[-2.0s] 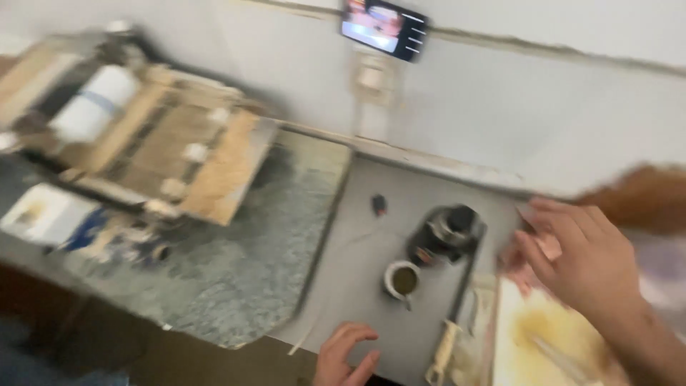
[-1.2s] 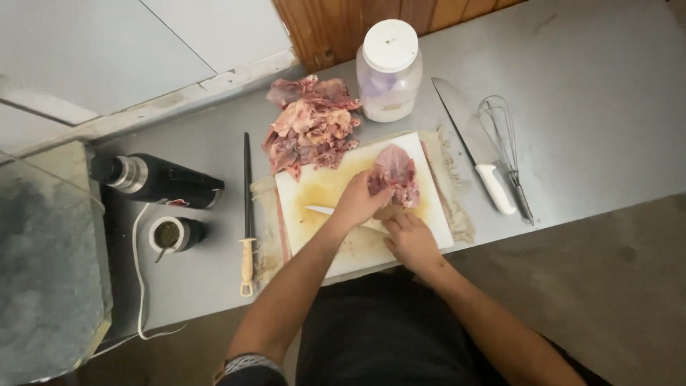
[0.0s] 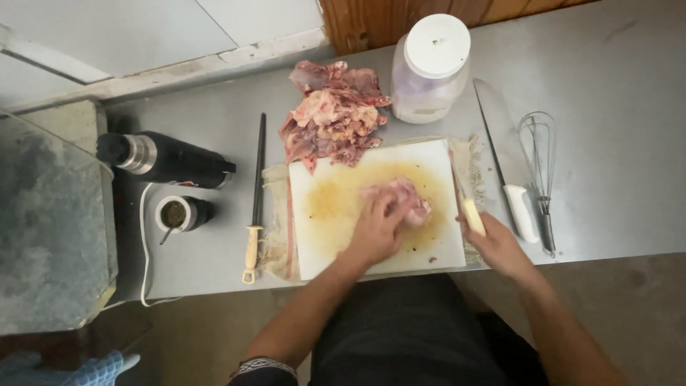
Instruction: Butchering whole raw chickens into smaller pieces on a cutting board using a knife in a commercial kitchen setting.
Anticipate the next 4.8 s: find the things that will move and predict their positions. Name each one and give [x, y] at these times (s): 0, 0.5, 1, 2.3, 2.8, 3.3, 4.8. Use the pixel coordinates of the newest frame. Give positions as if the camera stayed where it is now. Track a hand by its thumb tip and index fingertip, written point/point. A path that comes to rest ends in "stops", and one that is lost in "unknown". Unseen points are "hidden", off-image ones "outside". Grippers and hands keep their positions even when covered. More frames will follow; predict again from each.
boning knife with cream handle: [467, 204] [438, 202] [427, 210] [413, 196] [438, 212] [467, 225] [421, 244]
raw chicken breast: [401, 203] [405, 202] [393, 199] [390, 196] [395, 201] [391, 206] [385, 208]
left hand: [398, 226]/[413, 199] [402, 205]/[415, 193] [399, 210]/[407, 199] [399, 211]/[404, 203] [397, 211]/[403, 204] [392, 213]/[392, 213] [389, 222]/[395, 200]
right hand: [463, 232]/[460, 220] [443, 223]/[451, 214] [432, 230]/[449, 227] [424, 213]/[444, 206] [446, 225]/[471, 225] [479, 237]/[501, 230] [459, 290]/[430, 254]

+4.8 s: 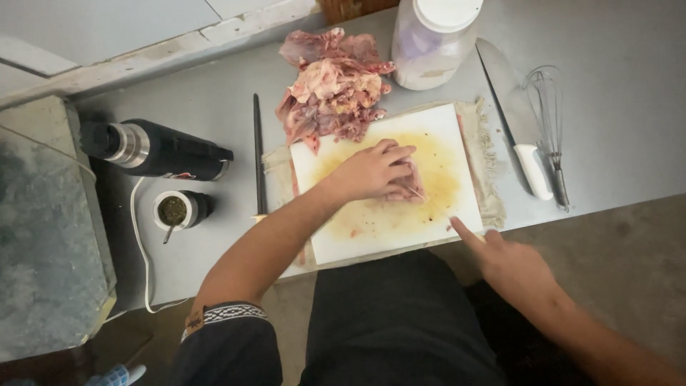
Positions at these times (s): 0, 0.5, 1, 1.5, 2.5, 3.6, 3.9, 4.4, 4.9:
boning knife with cream handle: [442, 212] [421, 200] [459, 234] [475, 222] [459, 203] [463, 208] [397, 166] [481, 201] [419, 180]
left hand: [406, 195]/[409, 171] [403, 194]/[410, 171] [405, 199]/[412, 170] [402, 185]/[391, 145] [387, 187]/[402, 169] [389, 196]/[400, 188] [397, 197]/[402, 190] [398, 182]/[403, 170] [401, 184]/[408, 176]
right hand: [487, 253]/[454, 220] [448, 229]/[425, 201] [485, 260]/[459, 229] [468, 247]/[480, 222] [460, 226]/[467, 210] [490, 230]/[469, 199] [425, 187]/[400, 163] [497, 229]/[483, 200] [423, 201]/[432, 195]

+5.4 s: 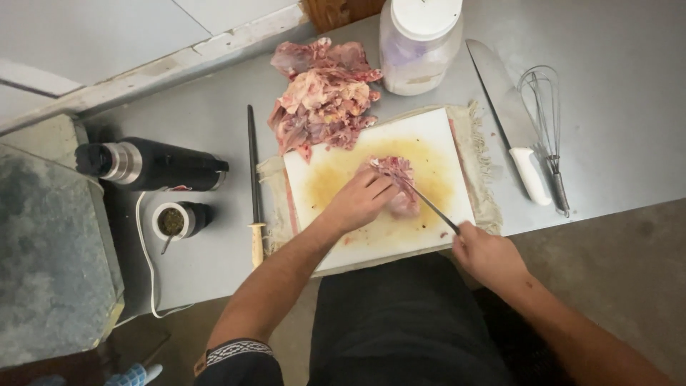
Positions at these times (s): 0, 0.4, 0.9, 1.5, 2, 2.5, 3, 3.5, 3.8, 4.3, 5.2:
boning knife with cream handle: [447, 221] [442, 225] [426, 208] [458, 245] [495, 242] [471, 243] [465, 244] [423, 259] [399, 262] [394, 230] [434, 238]
raw chicken breast: [394, 186] [391, 185] [390, 188] [396, 190] [400, 201] [395, 177] [396, 182] [392, 191] [386, 199] [385, 204] [380, 196]
left hand: [389, 192]/[396, 189] [389, 195]/[395, 193] [392, 198]/[395, 196] [393, 200]/[396, 198] [385, 196]/[389, 210] [401, 179]/[385, 164] [393, 191]/[397, 164] [398, 203]/[390, 171] [382, 210]/[380, 187] [382, 210]/[378, 199] [377, 210]/[372, 184]
right hand: [453, 241]/[465, 240] [455, 244]/[463, 243] [440, 228]/[449, 226] [476, 269]/[479, 261] [502, 271]/[517, 272] [472, 260]/[484, 241] [468, 263]/[475, 243] [426, 278]/[421, 283] [396, 276]/[387, 281] [385, 238]/[383, 255] [416, 260]/[429, 249]

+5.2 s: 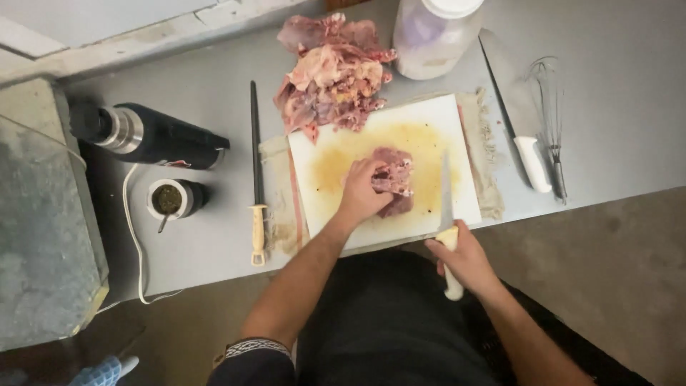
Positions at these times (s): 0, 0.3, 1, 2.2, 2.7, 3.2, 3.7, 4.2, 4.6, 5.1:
boning knife with cream handle: [447, 223] [422, 227] [401, 203] [381, 166] [403, 181] [410, 187] [383, 185] [378, 177] [362, 202] [351, 218]
raw chicken breast: [392, 181] [391, 181] [389, 182] [391, 176] [401, 173] [405, 176] [380, 177] [368, 179] stops
chicken bone piece: hidden hidden hidden hidden hidden hidden hidden hidden [331, 188] [274, 188]
left hand: [388, 196]/[385, 169] [390, 198]/[387, 168] [389, 195]/[381, 170] [385, 193]/[376, 167] [389, 177]/[379, 169] [404, 187]/[391, 173] [379, 199]/[384, 188] [352, 204]/[344, 193] [344, 194]/[333, 183] [296, 197]/[276, 177]
right hand: [430, 244]/[441, 235] [418, 232]/[420, 249] [393, 222]/[411, 224] [381, 206]/[390, 202] [392, 196]/[411, 196] [408, 201]/[416, 205] [393, 198]/[403, 191] [383, 191]/[394, 190] [354, 206]/[362, 215] [342, 224]/[353, 229]

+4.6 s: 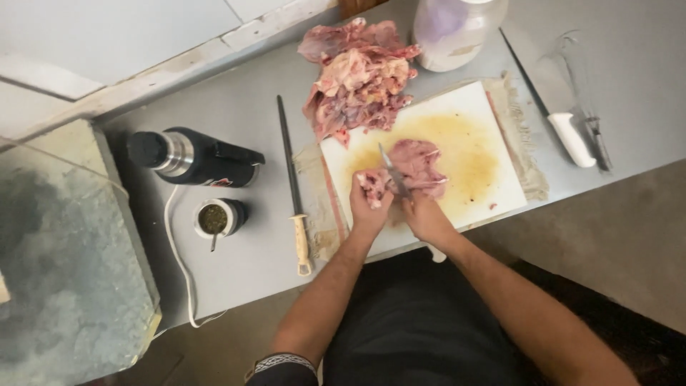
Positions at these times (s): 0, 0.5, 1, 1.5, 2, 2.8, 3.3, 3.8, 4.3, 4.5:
boning knife with cream handle: [405, 195] [398, 212] [477, 273] [550, 244] [559, 191] [538, 153] stops
large chef's knife with white handle: [548, 96] [548, 96] [548, 96] [548, 96] [548, 96] [542, 83] [612, 131] [490, 187] [450, 193] [451, 199]
raw chicken breast: [415, 169] [412, 172] [412, 172] [418, 168] [414, 174] [410, 183] [429, 178] [433, 181] stops
chicken bone piece: [373, 186] [319, 191] [328, 20] hidden hidden hidden hidden hidden hidden hidden
left hand: [386, 190]/[375, 180] [342, 198]/[320, 180] [350, 52]/[332, 16] [464, 180]/[453, 153] [438, 178]/[410, 157] [419, 187]/[412, 174] [413, 170]/[401, 154] [425, 169]/[413, 144] [435, 178]/[415, 152] [432, 176]/[417, 153]
right hand: [398, 200]/[405, 208] [390, 219]/[399, 223] [470, 282]/[469, 300] [550, 254]/[547, 269] [566, 213]/[570, 194] [555, 139]/[565, 115] [600, 183]/[599, 188] [523, 241]/[523, 211] [479, 236]/[468, 200] [489, 253]/[478, 212]

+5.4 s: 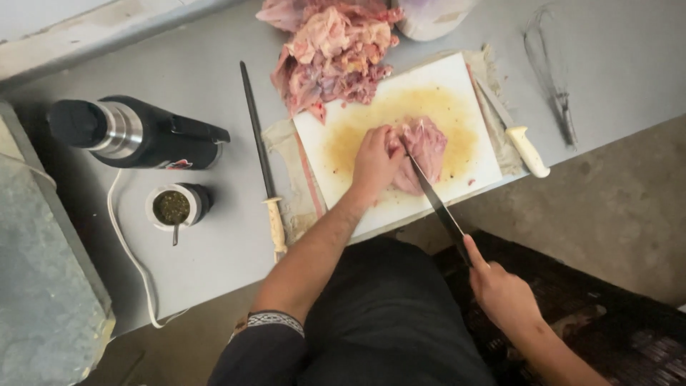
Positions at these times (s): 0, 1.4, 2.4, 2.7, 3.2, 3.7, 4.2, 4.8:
large chef's knife with white handle: [442, 212] [496, 188] [540, 204] [519, 219] [476, 237] [484, 230] [497, 279] [426, 190]
raw chicken breast: [415, 155] [430, 171] [413, 171] [405, 161] [396, 157] [392, 168] [396, 165] [392, 170]
raw chicken fillet half: hidden [468, 91] [443, 90] stops
left hand: [398, 150]/[389, 129] [486, 80]/[477, 60] [415, 151]/[427, 152] [418, 169]/[412, 134] [396, 170]/[400, 137] [397, 169]/[393, 156] [393, 162]/[387, 152] [402, 156]/[391, 154]
right hand: [473, 280]/[469, 242] [519, 233]/[510, 203] [543, 264]/[548, 222] [520, 282]/[527, 242] [482, 287]/[488, 246] [486, 260]/[480, 221] [505, 302]/[490, 257] [428, 227]/[435, 195]

